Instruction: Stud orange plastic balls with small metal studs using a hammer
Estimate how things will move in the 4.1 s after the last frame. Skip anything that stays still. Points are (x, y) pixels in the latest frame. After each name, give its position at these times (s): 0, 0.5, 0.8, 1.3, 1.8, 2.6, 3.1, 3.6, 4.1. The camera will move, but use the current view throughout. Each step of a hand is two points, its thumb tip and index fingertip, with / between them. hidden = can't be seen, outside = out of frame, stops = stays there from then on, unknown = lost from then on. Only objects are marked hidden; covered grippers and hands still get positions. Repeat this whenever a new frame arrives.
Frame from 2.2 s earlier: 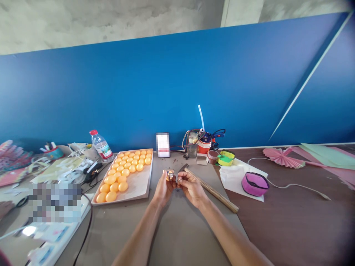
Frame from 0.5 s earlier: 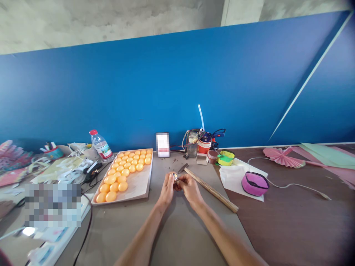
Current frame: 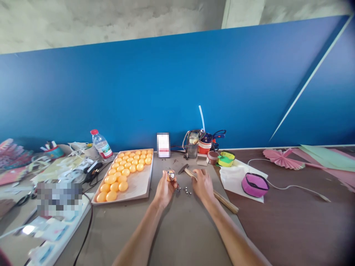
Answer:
orange plastic ball with metal studs: (171, 175) (169, 174) (166, 174) (162, 174) (164, 174) (165, 174) (165, 174) (166, 174) (169, 174)
hammer with wooden handle: (208, 188) (208, 188) (202, 180) (190, 183) (192, 183) (210, 186) stops
left hand: (166, 170)/(174, 173) (172, 173)/(174, 173) (161, 169)/(170, 172) (157, 169)/(165, 174) (158, 169)/(166, 173) (162, 172)/(164, 165) (162, 171)/(165, 169) (164, 172)/(166, 169) (167, 172)/(169, 170)
right hand: (194, 177)/(193, 173) (198, 178)/(198, 179) (195, 173)/(193, 173) (186, 181)/(183, 181) (186, 180)/(184, 181) (200, 177)/(200, 176) (185, 186)/(183, 184) (187, 184)/(184, 187) (183, 177)/(183, 181)

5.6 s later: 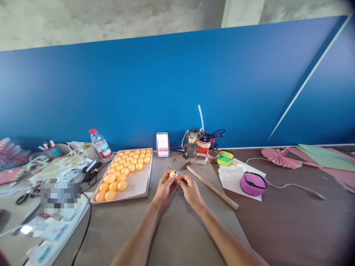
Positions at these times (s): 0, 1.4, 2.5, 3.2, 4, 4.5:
left hand: (174, 175)/(175, 173) (170, 173)/(173, 173) (166, 170)/(169, 172) (169, 172)/(172, 172) (173, 174)/(175, 174) (176, 176)/(176, 175)
right hand: (178, 180)/(177, 181) (184, 180)/(182, 176) (179, 189)/(176, 191) (179, 179)/(179, 181) (179, 179)/(179, 182) (178, 178)/(182, 182)

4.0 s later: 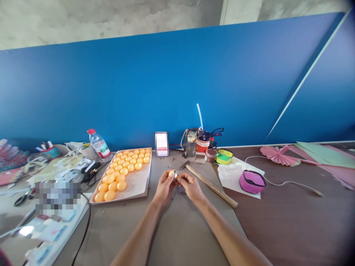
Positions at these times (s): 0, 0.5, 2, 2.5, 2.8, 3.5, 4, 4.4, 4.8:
orange plastic ball with metal studs: (172, 175) (174, 176) (166, 171) (166, 172) (169, 172) (173, 173) stops
small metal stud: hidden hidden hidden (170, 189) (177, 178) (178, 176) hidden hidden hidden
left hand: (172, 174)/(175, 173) (175, 176)/(175, 174) (163, 169)/(166, 170) (162, 169)/(166, 168) (165, 170)/(168, 165) (169, 172)/(172, 168) (172, 174)/(175, 169) (172, 174)/(175, 170) (170, 172)/(173, 169)
right hand: (178, 179)/(178, 181) (178, 178)/(181, 181) (171, 201)/(168, 199) (173, 191)/(169, 194) (179, 178)/(178, 178) (179, 177)/(180, 178) (178, 177)/(179, 179) (178, 178)/(180, 178) (184, 173)/(184, 174)

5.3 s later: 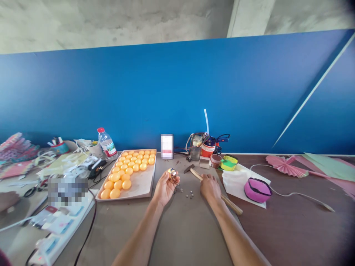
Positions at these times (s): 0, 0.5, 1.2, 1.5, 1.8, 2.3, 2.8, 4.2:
orange plastic ball with metal studs: (172, 173) (167, 174) (165, 173) (165, 172) (168, 172) (170, 173) (171, 173) (176, 176)
hammer with wooden handle: (212, 188) (196, 185) (194, 185) (206, 184) (210, 188) stops
left hand: (170, 173)/(172, 171) (164, 170)/(168, 171) (161, 169)/(165, 170) (162, 169)/(166, 170) (165, 170)/(169, 169) (166, 170)/(170, 170) (168, 171)/(171, 169) (174, 175)/(176, 170)
right hand: (204, 180)/(202, 178) (190, 181)/(186, 180) (189, 182)/(185, 180) (198, 177)/(195, 174) (200, 181)/(198, 179) (192, 189)/(190, 192) (190, 179)/(187, 181) (187, 178)/(188, 177)

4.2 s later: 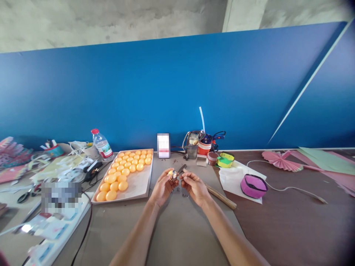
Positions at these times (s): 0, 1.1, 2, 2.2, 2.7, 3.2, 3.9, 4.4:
left hand: (171, 175)/(173, 170) (175, 177)/(177, 171) (177, 180)/(179, 173) (174, 177)/(177, 171) (171, 175)/(174, 170) (171, 174)/(174, 170) (171, 175)/(174, 170) (174, 176)/(178, 172)
right hand: (184, 177)/(185, 176) (180, 180)/(181, 181) (180, 180)/(183, 182) (183, 178)/(183, 177) (184, 194)/(180, 195) (186, 177)/(185, 177) (185, 177)/(188, 176) (181, 178)/(182, 181)

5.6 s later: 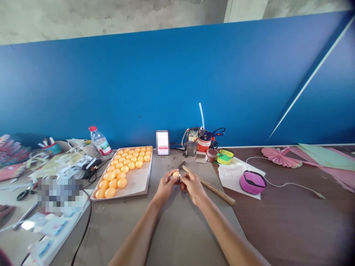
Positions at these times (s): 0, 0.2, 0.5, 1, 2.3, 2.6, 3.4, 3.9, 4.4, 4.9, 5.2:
orange plastic ball with metal studs: (176, 175) (174, 174) (172, 172) (172, 173) (169, 173) (167, 174) (171, 172) (165, 171) (164, 171) (162, 168) (159, 170)
hammer with wooden handle: (205, 183) (205, 183) (205, 183) (205, 183) (205, 183) (205, 183) (205, 184) (196, 179) (196, 179) (200, 177) (203, 182)
left hand: (177, 176)/(179, 171) (173, 173)/(176, 169) (170, 171)/(174, 168) (172, 173)/(173, 169) (168, 171)/(170, 166) (169, 172)/(169, 166) (174, 175)/(172, 168) (170, 172)/(166, 166) (168, 171)/(164, 166) (157, 167)/(163, 166) (153, 167)/(163, 165)
right hand: (179, 176)/(183, 179) (186, 171)/(187, 173) (190, 171)/(190, 170) (194, 176)/(193, 171) (194, 178)/(195, 174) (195, 178)/(195, 175) (197, 177)/(196, 175) (191, 173)/(187, 173) (191, 173)/(187, 175) (194, 171)/(192, 170) (196, 173)/(194, 173)

